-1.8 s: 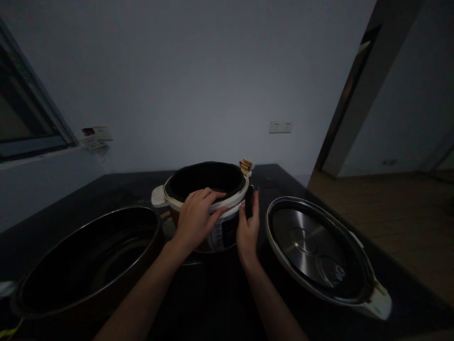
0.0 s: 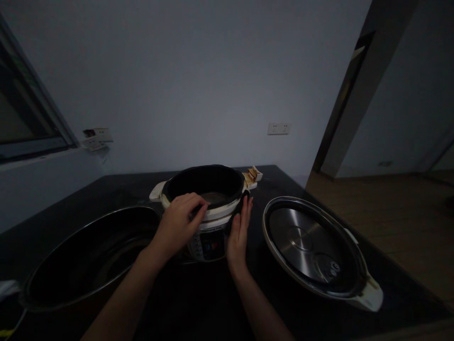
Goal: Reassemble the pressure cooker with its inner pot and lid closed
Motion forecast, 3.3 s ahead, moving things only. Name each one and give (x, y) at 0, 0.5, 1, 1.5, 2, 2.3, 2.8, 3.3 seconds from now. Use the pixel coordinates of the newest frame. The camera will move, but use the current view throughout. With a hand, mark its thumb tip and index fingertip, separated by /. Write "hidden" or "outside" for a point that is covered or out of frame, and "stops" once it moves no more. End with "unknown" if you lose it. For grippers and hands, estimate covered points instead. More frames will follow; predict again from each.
dark cleaning cloth: (241, 206) (235, 243) (241, 209) (237, 224) (237, 214) (242, 211) (239, 222) (237, 245)
left hand: (206, 205)/(207, 210) (227, 203)/(227, 201) (229, 205)/(224, 202) (213, 202)/(209, 206) (210, 201)/(205, 208) (208, 203)/(203, 211) (200, 209)/(196, 218) (195, 212)/(190, 222)
right hand: (237, 215)/(244, 198) (240, 238)/(245, 231) (242, 212)/(249, 198) (230, 230)/(240, 216) (232, 221)/(243, 205) (250, 200)/(246, 193) (241, 218)/(247, 207) (245, 235)/(249, 223)

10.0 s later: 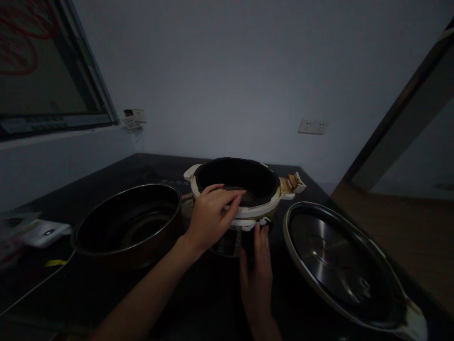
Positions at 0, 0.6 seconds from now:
dark cleaning cloth: (255, 234) (243, 213)
left hand: (238, 198)/(247, 196) (209, 212)/(220, 210)
right hand: (244, 249)/(256, 227) (245, 238)/(225, 224)

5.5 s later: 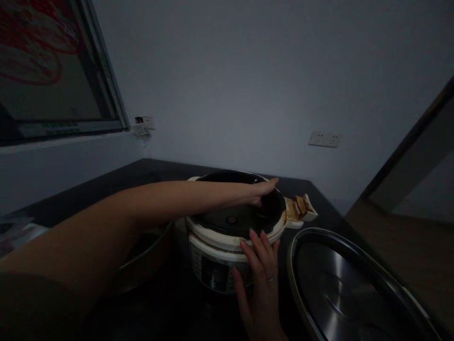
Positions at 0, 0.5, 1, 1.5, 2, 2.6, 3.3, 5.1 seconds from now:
dark cleaning cloth: hidden (251, 186) (271, 201) (272, 200) (257, 176) (252, 195) hidden hidden

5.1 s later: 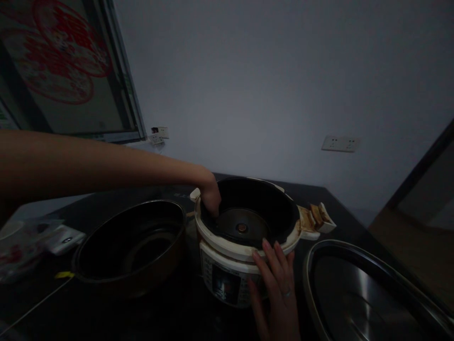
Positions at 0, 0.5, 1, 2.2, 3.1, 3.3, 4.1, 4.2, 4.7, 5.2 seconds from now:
dark cleaning cloth: hidden hidden hidden (287, 212) (246, 221) (249, 222) (237, 231) (237, 230) (249, 218) (246, 215)
right hand: (257, 276)/(253, 253) (258, 277)/(250, 255) (257, 278)/(252, 254) (257, 278)/(253, 255) (259, 276)/(250, 261) (260, 275)/(249, 261) (261, 274)/(256, 258) (259, 275)/(253, 258) (259, 275)/(258, 256) (260, 277)/(256, 256)

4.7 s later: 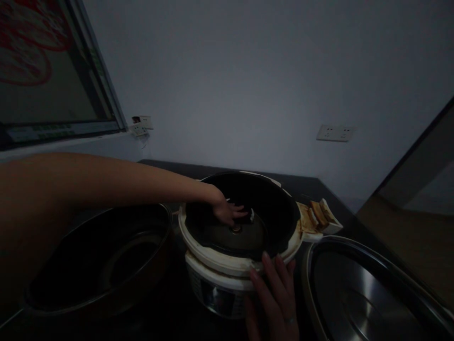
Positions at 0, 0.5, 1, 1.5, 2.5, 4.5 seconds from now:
pressure cooker body with white rim: (239, 242) (238, 244) (238, 243) (240, 243) (238, 243) (238, 263)
dark cleaning cloth: (243, 215) (238, 213) (225, 232) (247, 237) (214, 231) (246, 219)
left hand: (229, 228)/(245, 216) (225, 220)/(231, 221) (209, 239)/(209, 237) (264, 245)/(260, 241) (224, 248)/(229, 247) (258, 220)/(256, 214)
right hand: (255, 287)/(253, 274) (256, 289)/(251, 272) (256, 288)/(243, 274) (256, 292)/(253, 272) (254, 289)/(242, 273) (252, 295)/(249, 272)

